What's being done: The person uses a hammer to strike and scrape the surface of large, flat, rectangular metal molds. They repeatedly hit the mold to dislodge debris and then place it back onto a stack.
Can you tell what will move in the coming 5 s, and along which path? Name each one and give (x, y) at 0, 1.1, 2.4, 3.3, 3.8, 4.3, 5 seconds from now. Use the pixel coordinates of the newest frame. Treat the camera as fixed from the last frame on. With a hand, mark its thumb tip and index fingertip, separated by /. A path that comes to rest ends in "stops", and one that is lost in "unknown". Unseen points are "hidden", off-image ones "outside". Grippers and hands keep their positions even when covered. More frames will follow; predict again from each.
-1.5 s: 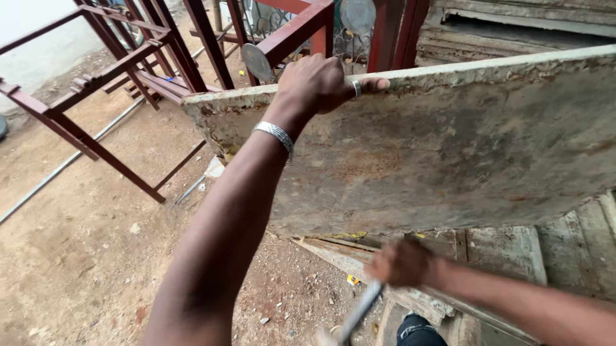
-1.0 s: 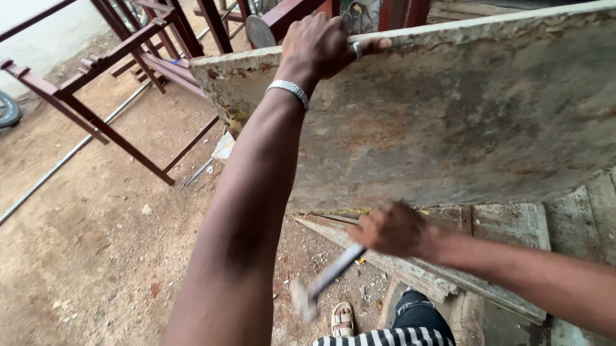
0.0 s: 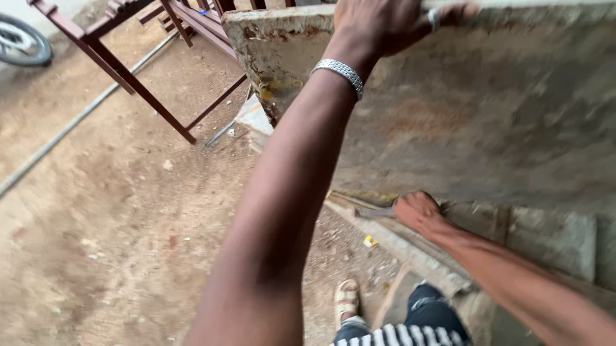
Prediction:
large rusty rectangular metal mold panel: (448, 111) hidden (462, 111) (531, 115) (570, 117) (568, 126) (575, 105)
metal-handled hammer: (375, 211) (346, 210) (425, 295) (496, 240) (497, 245) (506, 279) outside
right hand: (395, 224)/(403, 226) (356, 220)/(357, 221) (463, 279)/(463, 276) (533, 251)/(538, 251) (538, 243)/(545, 246) (542, 264)/(551, 268) outside

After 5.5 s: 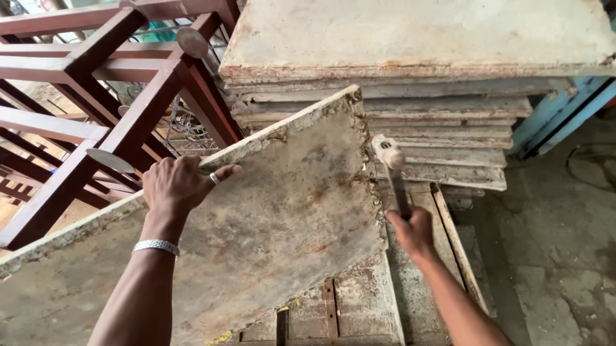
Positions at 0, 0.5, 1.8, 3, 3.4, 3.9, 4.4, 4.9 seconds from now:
large rusty rectangular metal mold panel: (212, 250) (197, 246) (220, 273) (219, 271) (219, 277) (212, 282) (218, 278) (216, 270)
metal-handled hammer: (397, 183) (373, 206) (382, 251) (567, 269) (474, 184) (390, 248) (524, 264) (520, 214)
left hand: (234, 175)/(188, 187) (234, 176)/(190, 189) (250, 198)/(207, 204) (273, 183)/(239, 183) (286, 193)/(239, 188) (281, 193)/(240, 180) (278, 198)/(231, 195) (280, 194)/(231, 190)
right hand: (385, 212)/(397, 226) (360, 228)/(361, 240) (363, 247)/(363, 258) (440, 214)/(431, 228) (423, 225)/(428, 235) (379, 272)/(386, 290) (429, 218)/(421, 235) (438, 232)/(435, 245)

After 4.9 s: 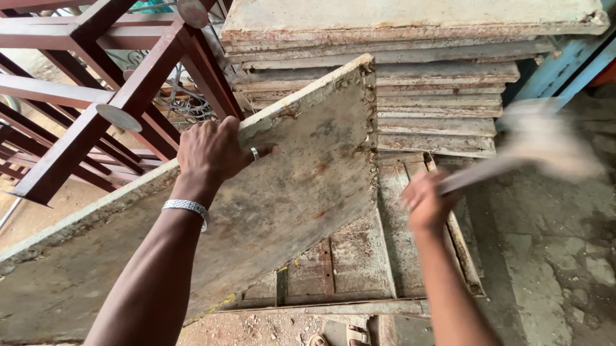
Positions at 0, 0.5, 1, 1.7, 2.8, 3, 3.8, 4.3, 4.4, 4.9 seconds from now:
large rusty rectangular metal mold panel: (212, 221) (210, 223) (202, 217) (206, 215) (207, 214) (207, 217) (207, 215) (205, 219) (209, 217) (213, 203)
metal-handled hammer: (491, 168) (411, 230) (361, 202) (361, 207) (546, 213) (488, 215) (363, 218) (486, 147) (537, 147) (396, 156)
left hand: (270, 154)/(224, 149) (268, 150)/(225, 152) (265, 152)/(222, 147) (270, 150)/(231, 143) (255, 136)/(226, 141) (246, 133)/(230, 130) (263, 140)/(223, 139) (260, 142)/(220, 143) (262, 145)/(220, 145) (254, 134)/(220, 128)
right hand: (419, 190)/(415, 202) (381, 250)/(387, 261) (367, 215)/(366, 229) (344, 224)/(349, 235) (469, 197)/(461, 213) (374, 217)/(372, 228) (364, 228)/(357, 236) (421, 177)/(419, 189) (468, 137)/(463, 150) (382, 187)/(390, 201)

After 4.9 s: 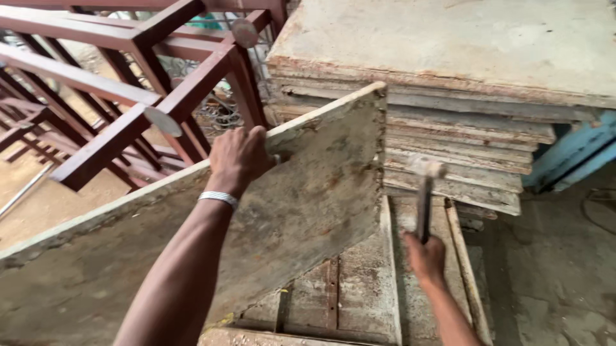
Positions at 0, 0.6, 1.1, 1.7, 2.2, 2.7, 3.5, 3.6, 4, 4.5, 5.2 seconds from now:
large rusty rectangular metal mold panel: (236, 226) (230, 236) (209, 235) (208, 237) (218, 238) (218, 241) (224, 331) outside outside outside outside
metal-handled hammer: (424, 204) (260, 108) (217, 141) (310, 277) (307, 315) (307, 315) (307, 315) (307, 315) hidden hidden hidden
left hand: (288, 162)/(255, 151) (272, 178)/(247, 164) (175, 210)/(135, 212) (180, 211)/(135, 216) (185, 215)/(134, 223) (166, 199)/(134, 227) (140, 258)/(122, 316) (143, 327)/outside unknown
right hand: (405, 232)/(412, 248) (280, 128)/(299, 126) (244, 151)/(262, 141) (334, 271)/(343, 265) (253, 239)/(274, 237) (181, 189)/(227, 182) (248, 290)/(315, 296) outside unknown

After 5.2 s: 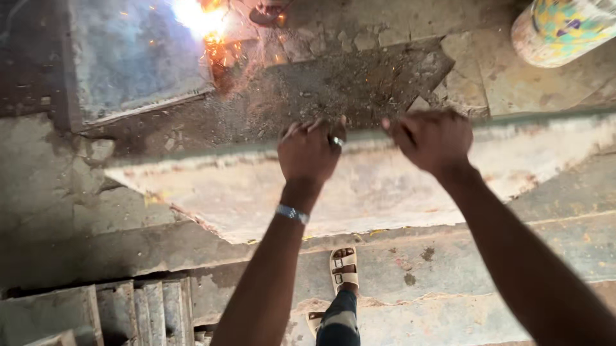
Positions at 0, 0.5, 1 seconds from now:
large rusty rectangular metal mold panel: (371, 183) (370, 114) (363, 146)
left hand: (337, 120)/(323, 140) (354, 63)/(339, 50) (347, 218)/(335, 214)
right hand: (389, 121)/(411, 135) (390, 73)/(394, 47) (394, 214)/(395, 210)

